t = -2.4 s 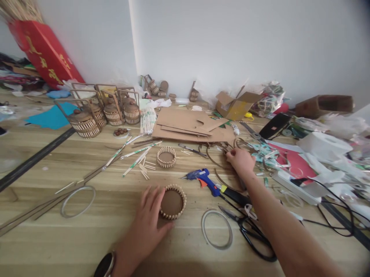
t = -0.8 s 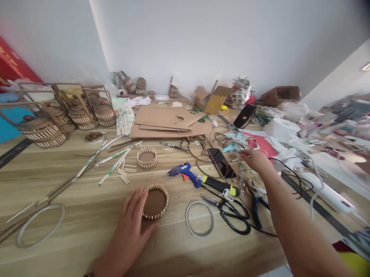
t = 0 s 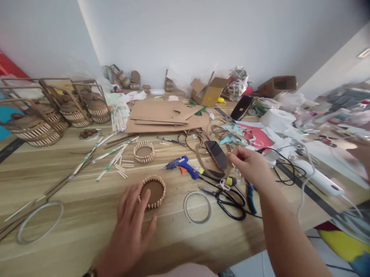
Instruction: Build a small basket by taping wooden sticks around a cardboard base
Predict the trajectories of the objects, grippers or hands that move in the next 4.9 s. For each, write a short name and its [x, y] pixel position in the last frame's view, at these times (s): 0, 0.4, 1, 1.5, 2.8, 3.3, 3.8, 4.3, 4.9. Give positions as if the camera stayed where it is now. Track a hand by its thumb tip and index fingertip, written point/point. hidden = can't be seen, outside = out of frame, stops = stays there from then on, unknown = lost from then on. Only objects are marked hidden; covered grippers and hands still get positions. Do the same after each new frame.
thin roll of double-sided tape: [197, 208] [197, 208] [197, 208] [188, 212] [184, 215] [184, 245] [172, 256] [177, 250] [172, 248]
narrow brown cardboard strip: [227, 169] [198, 221] [188, 245] [178, 234] [171, 235] [157, 236] [152, 236] [155, 237] [151, 238]
left hand: [149, 214]/[150, 193] [163, 258]/[167, 251] [159, 240]/[161, 247] [162, 237]/[168, 238] [166, 237]/[166, 237] [160, 264]/[165, 248] [163, 276]/[162, 267] [158, 274]/[160, 266] outside/[157, 266]
right hand: [226, 154]/[233, 163] [199, 203]/[207, 213] [209, 233]/[211, 233] [193, 224]/[192, 227] [179, 228]/[177, 232] [170, 234]/[175, 239] [153, 242]/[161, 242] [159, 235]/[164, 241] [152, 232]/[156, 240]

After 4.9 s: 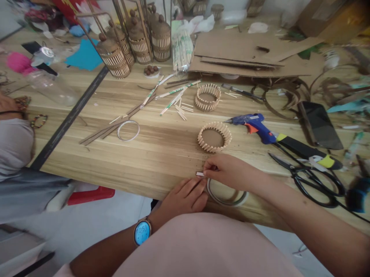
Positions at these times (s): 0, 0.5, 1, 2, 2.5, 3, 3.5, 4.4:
thin roll of double-sided tape: [227, 190] [227, 190] [226, 189] [229, 190] [236, 192] [236, 192] [237, 193] [254, 204]
narrow brown cardboard strip: [201, 175] [200, 175] [199, 174] [202, 174] [205, 174] [206, 174] [207, 174] [236, 189]
left hand: [200, 200]/[204, 195] [200, 198]/[203, 195] [199, 199]/[203, 195] [203, 189]/[203, 181] [219, 204]/[203, 176] [223, 206]/[204, 175] [217, 195]/[206, 175] [226, 188]/[228, 196]
right hand: [206, 171]/[208, 178] [208, 171]/[208, 177] [207, 171]/[208, 177] [210, 170]/[215, 181] [216, 174]/[219, 180] [216, 173]/[218, 177] [216, 173]/[218, 178] [247, 195]/[240, 199]

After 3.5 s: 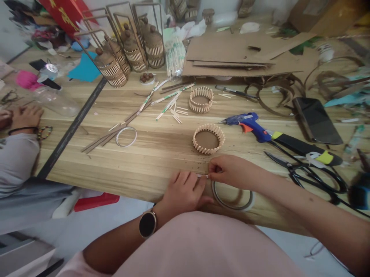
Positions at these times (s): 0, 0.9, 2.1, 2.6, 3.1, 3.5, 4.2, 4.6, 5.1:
thin roll of double-sided tape: [232, 194] [244, 202] [247, 178] stops
narrow brown cardboard strip: [203, 175] [229, 190] [267, 172] [258, 164] [264, 168] [261, 172] [247, 175] [247, 178] [243, 175]
black scissors: [306, 175] [306, 175] [306, 176] [309, 188] [305, 216] [296, 209] [296, 176] [304, 172] [304, 172]
left hand: [213, 196]/[202, 177] [220, 189]/[221, 197] [257, 176]/[257, 184] [250, 171]/[250, 177] [260, 173]/[257, 180] [257, 176]/[254, 182] [248, 179]/[252, 167] [240, 178]/[243, 161] [237, 176]/[235, 180]
right hand: [212, 175]/[214, 179] [239, 195]/[235, 200] [305, 182]/[300, 171] [311, 199]/[306, 181] [281, 218]/[268, 195] [264, 210]/[259, 190] [283, 178]/[276, 170] [258, 173]/[258, 186] [255, 173]/[251, 181]

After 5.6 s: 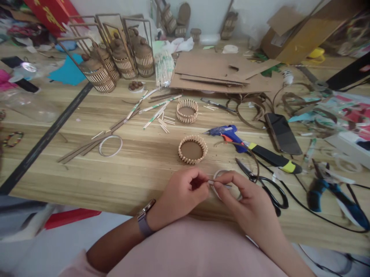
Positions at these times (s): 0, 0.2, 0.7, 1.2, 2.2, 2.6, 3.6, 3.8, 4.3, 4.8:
narrow brown cardboard strip: [212, 182] [212, 182] [210, 183] [211, 186] [209, 179] [210, 181] [213, 188] [208, 180] [201, 175] [200, 176]
white tape backing paper: hidden hidden hidden hidden hidden hidden hidden [221, 179] [259, 162] hidden
left hand: [207, 186]/[207, 189] [208, 185]/[207, 186] [204, 186]/[204, 188] [206, 188]/[206, 192] [205, 180]/[205, 185] [205, 183]/[205, 190] [204, 189]/[206, 195] [200, 181]/[199, 186] [192, 171]/[187, 176] [194, 174]/[190, 180]
right hand: [217, 183]/[215, 189] [216, 181]/[217, 189] [213, 185]/[214, 195] [215, 187]/[215, 197] [214, 180]/[209, 181] [214, 182]/[210, 185] [219, 185]/[217, 194] [234, 177]/[230, 184] [278, 172]/[269, 172] [209, 182]/[209, 184]

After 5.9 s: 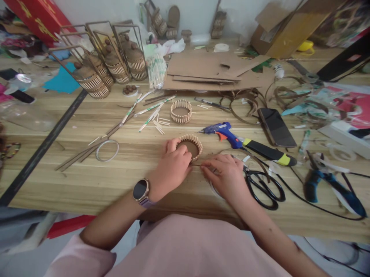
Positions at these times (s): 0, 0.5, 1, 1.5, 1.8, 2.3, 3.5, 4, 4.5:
round basket of wooden sticks on a cardboard base: [189, 148] [189, 148] [189, 148] [189, 148] [189, 147] [189, 147] [193, 156] [197, 161] [189, 164]
narrow brown cardboard strip: [197, 165] [197, 164] [196, 164] [197, 161] [197, 159] [196, 159] hidden hidden [190, 182]
left hand: [190, 166]/[188, 163] [189, 161]/[189, 163] [188, 160]/[188, 163] [188, 159]/[188, 163] [189, 159]/[188, 163] [190, 159]/[187, 164] [192, 167]/[190, 168] [195, 180]/[197, 161] [190, 179]/[179, 147]
right hand: [204, 164]/[201, 168] [204, 164]/[202, 168] [203, 164]/[201, 167] [204, 160]/[202, 164] [203, 158]/[203, 162] [202, 155]/[206, 161] [197, 166]/[197, 168] [205, 175]/[200, 174] [201, 178]/[208, 149]

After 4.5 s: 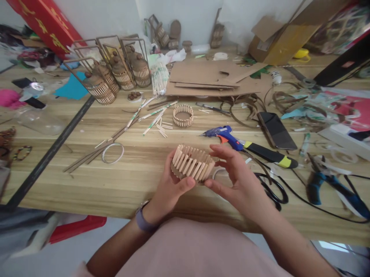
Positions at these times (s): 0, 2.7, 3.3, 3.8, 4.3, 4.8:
round basket of wooden sticks on a cardboard base: [193, 164] [199, 172] [202, 177] [185, 150] [181, 139] [182, 138]
thin roll of double-sided tape: [225, 183] [225, 183] [225, 183] [225, 183] [225, 183] [243, 181]
narrow brown cardboard strip: [194, 182] [200, 195] hidden hidden hidden hidden
left hand: [193, 178]/[182, 149] [199, 199]/[184, 151] [206, 208]/[182, 152] [193, 165]/[179, 136] [180, 154]/[176, 130] [191, 164]/[193, 151]
right hand: [203, 178]/[210, 151] [218, 184]/[216, 143] [205, 201]/[216, 150] [215, 175]/[215, 152] [237, 182]/[235, 175] [252, 173]/[248, 173]

